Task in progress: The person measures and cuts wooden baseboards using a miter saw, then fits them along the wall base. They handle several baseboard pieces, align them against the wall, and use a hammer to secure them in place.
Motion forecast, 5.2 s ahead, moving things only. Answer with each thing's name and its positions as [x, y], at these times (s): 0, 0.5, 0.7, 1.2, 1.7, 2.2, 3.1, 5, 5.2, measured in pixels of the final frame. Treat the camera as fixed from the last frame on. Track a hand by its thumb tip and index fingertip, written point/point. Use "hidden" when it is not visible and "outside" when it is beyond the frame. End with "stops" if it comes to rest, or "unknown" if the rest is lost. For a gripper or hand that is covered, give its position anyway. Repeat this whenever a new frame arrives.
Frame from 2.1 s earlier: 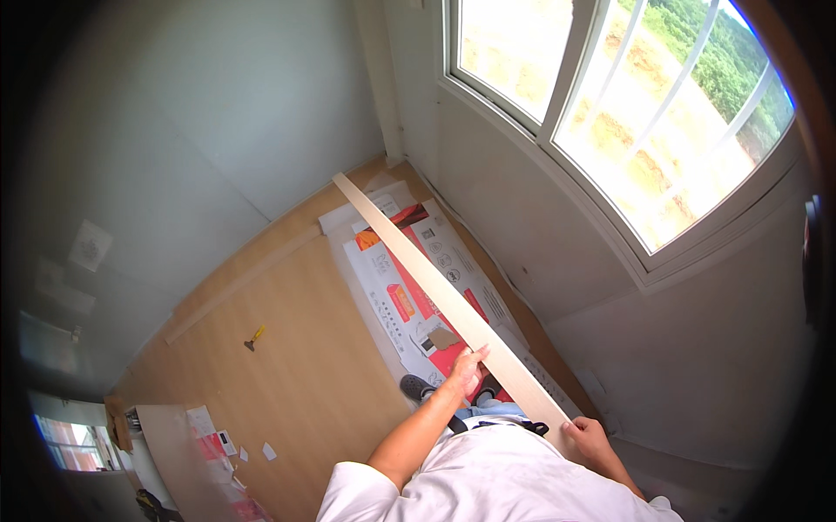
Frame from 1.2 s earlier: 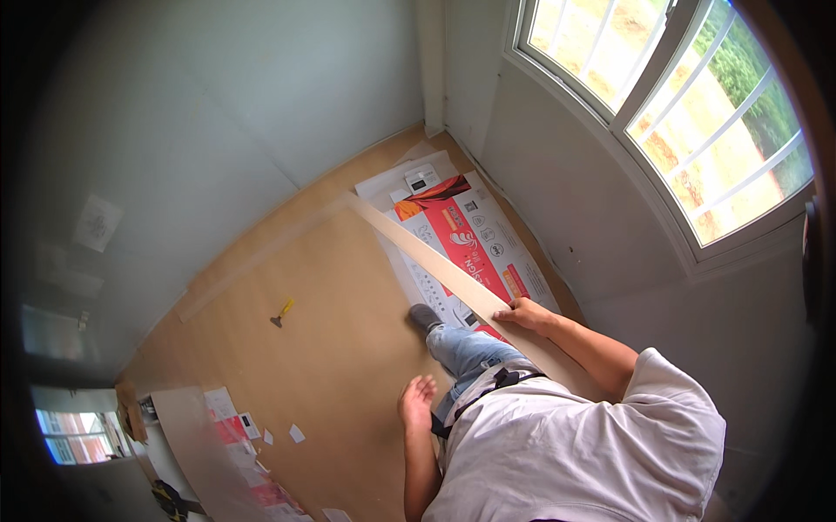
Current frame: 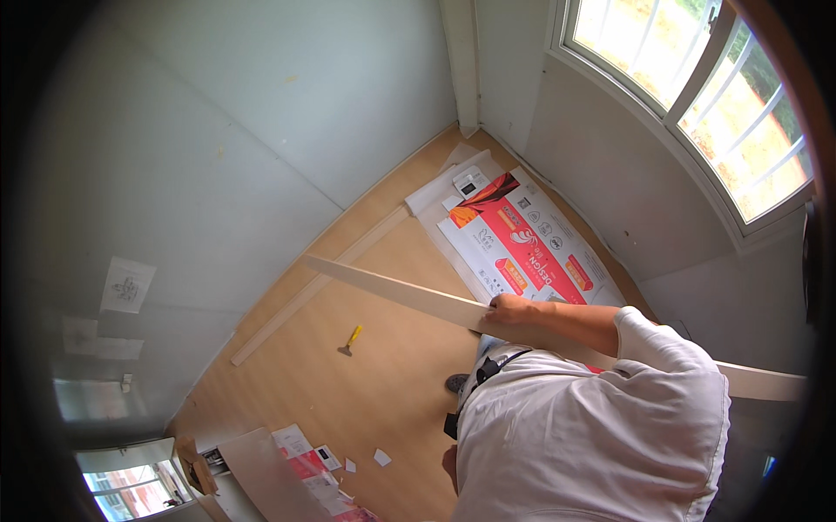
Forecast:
long wooden baseboard: [509, 324] [516, 338] [522, 339] [528, 336] [570, 326] [553, 275] [548, 244] [525, 189] [522, 186]
left hand: [451, 443]/[457, 442] [447, 449]/[453, 449] [454, 445]/[460, 445] [443, 441]/[449, 441] [428, 424]/[429, 424] [440, 363]/[442, 364] [441, 156]/[434, 158] [435, 144]/[434, 140] [426, 146]/[426, 142]
right hand: [485, 319]/[492, 315] [490, 332]/[500, 325] [496, 332]/[506, 325] [513, 330]/[523, 323] [601, 355]/[606, 348] [579, 303]/[590, 303] [584, 285]/[594, 280] [531, 197]/[536, 197] [523, 190]/[529, 190]

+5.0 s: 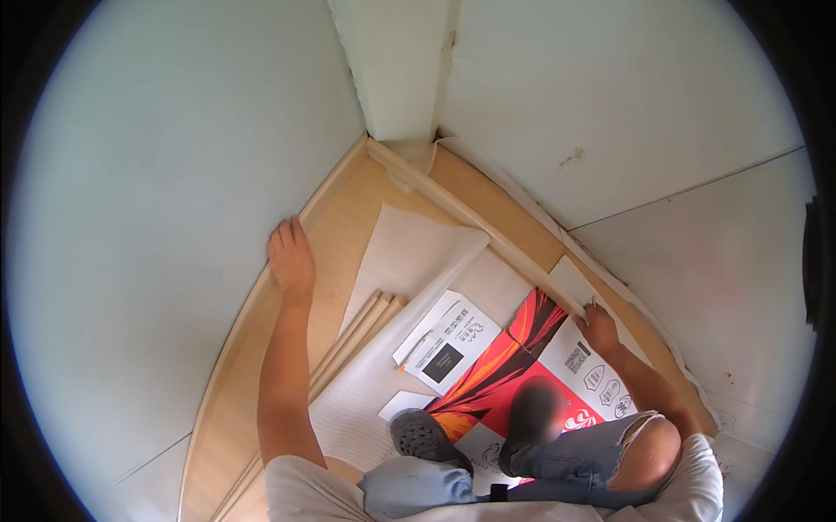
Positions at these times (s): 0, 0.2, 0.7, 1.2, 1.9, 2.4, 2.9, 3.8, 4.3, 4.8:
long wooden baseboard: [562, 295] [558, 293] [557, 291] [554, 291] [557, 279] stops
left hand: [313, 227]/[309, 215] [291, 241]/[286, 230] [287, 247]/[282, 240] [290, 244]/[289, 239] [297, 233]/[297, 231] [298, 235]/[300, 233] [297, 233]/[297, 232] [302, 239]/[297, 226] [334, 285]/[325, 270] [378, 349]/[353, 317]
right hand: [579, 321]/[589, 315] [565, 307]/[577, 303] [558, 301]/[570, 297] [557, 300]/[568, 297] [561, 289]/[571, 285] [559, 291]/[568, 287] [555, 290]/[565, 285] stops

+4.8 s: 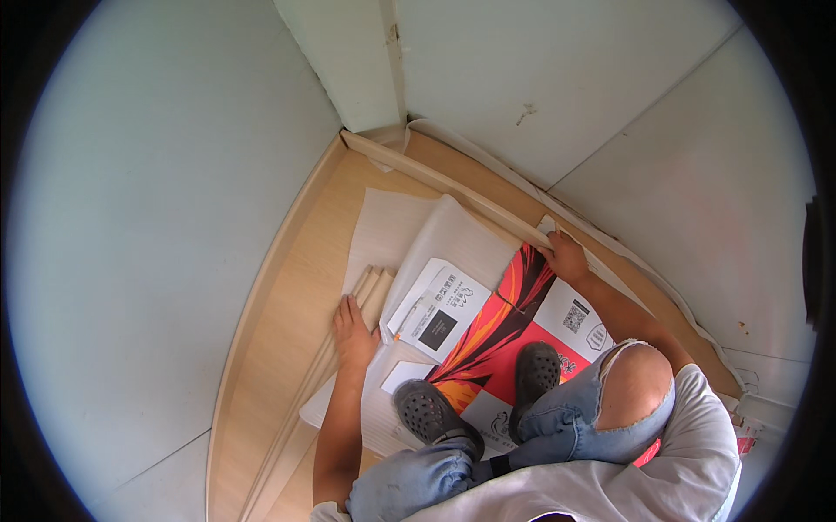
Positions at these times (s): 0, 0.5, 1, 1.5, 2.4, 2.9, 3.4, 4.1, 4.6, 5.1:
long wooden baseboard: [539, 241] [539, 240] [557, 251] [662, 307] hidden hidden hidden hidden hidden hidden
left hand: [378, 326]/[351, 297] [379, 325]/[351, 296] [381, 326]/[353, 296] [365, 380]/[347, 366] outside outside unknown
right hand: [541, 248]/[551, 241] [540, 249]/[551, 242] [559, 260]/[571, 254] [680, 334]/[686, 321] unknown

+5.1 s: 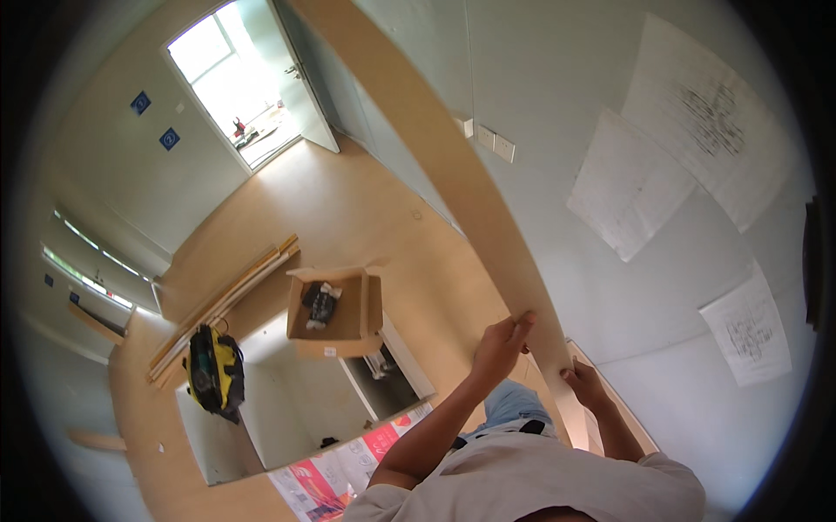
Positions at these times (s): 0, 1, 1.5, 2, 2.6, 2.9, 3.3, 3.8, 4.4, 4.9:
long wooden baseboard: [529, 307] [421, 145] [363, 132] [317, 116] [278, 102] [260, 95] [239, 88] [220, 81] [221, 75] [237, 89]
left hand: [530, 313]/[533, 328] [377, 276]/[376, 284] [348, 264]/[352, 272] [293, 212]/[298, 217] [243, 154]/[245, 158] [251, 169]/[253, 171] [245, 165]/[247, 167] [226, 151]/[227, 152] [242, 139]/[245, 140] [232, 107]/[233, 110]
right hand: [562, 371]/[563, 374] [436, 156]/[449, 164] [372, 134]/[381, 141] [322, 116]/[332, 124] [282, 103]/[291, 109] [261, 94]/[268, 99] [238, 86]/[241, 92] [218, 78]/[221, 83] [218, 73]/[220, 78] [242, 84]/[245, 86]

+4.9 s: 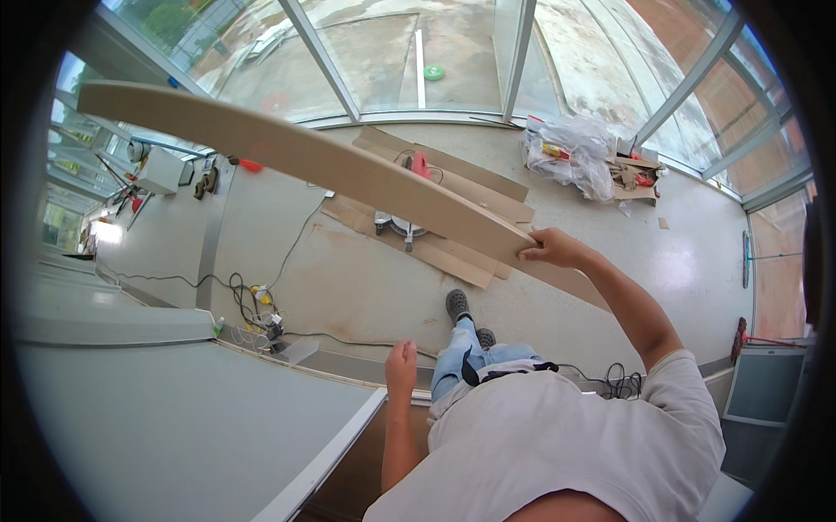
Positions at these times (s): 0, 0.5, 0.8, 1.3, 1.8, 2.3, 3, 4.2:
long wooden baseboard: [483, 232] [511, 256] [521, 245] [503, 235] [483, 214] [476, 212] [474, 214] [489, 214]
red miter saw: [408, 219] [408, 219] [408, 219] [408, 219] [408, 219] [405, 200] stops
thin pencil: hidden [603, 241] [551, 234] [531, 226] [487, 208] [455, 202] [448, 203] [446, 201]
left hand: [413, 345]/[411, 342] [413, 260]/[408, 245] [495, 243]/[491, 239] [463, 235]/[464, 235] [470, 220]/[469, 217] [410, 254]/[398, 251] [424, 247]/[421, 250] [440, 236]/[435, 240]
right hand: [520, 262]/[522, 252] [596, 266]/[603, 259] [552, 256]/[556, 249] [535, 239]/[536, 236] [490, 219]/[492, 214] [452, 215]/[456, 209] [446, 215]/[448, 209] [445, 216]/[446, 208]

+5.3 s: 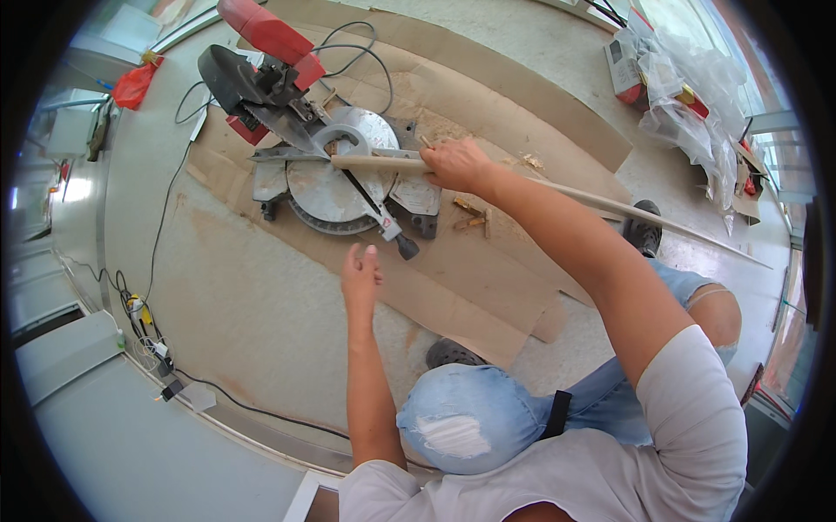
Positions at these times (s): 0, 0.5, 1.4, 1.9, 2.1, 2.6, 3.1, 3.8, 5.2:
long wooden baseboard: [549, 187] [546, 188] [538, 183] [522, 180] [524, 181] [556, 191] [557, 190] [562, 192] [569, 197]
red miter saw: [320, 141] [320, 141] [330, 152] [344, 160] [345, 158] [348, 161] [352, 165] [344, 164] [317, 149]
thin pencil: [426, 142] [415, 143] [418, 142] [420, 138] [422, 138] [413, 143] [409, 143] [409, 142] [516, 133]
left hand: [371, 247]/[364, 247] outside/[173, 6] [284, 5]/[281, 12] [284, 15]/[284, 10] [288, 13]/[284, 11] [311, 42]/[293, 45] [337, 85]/[295, 68] [386, 143]/[345, 123] outside
right hand: [432, 177]/[437, 163] [421, 175]/[423, 163] [419, 172]/[428, 162] [420, 171]/[430, 157] [421, 170]/[431, 158] [419, 175]/[422, 164] [416, 174]/[418, 166] [418, 174]/[419, 167] [498, 191]/[515, 166]

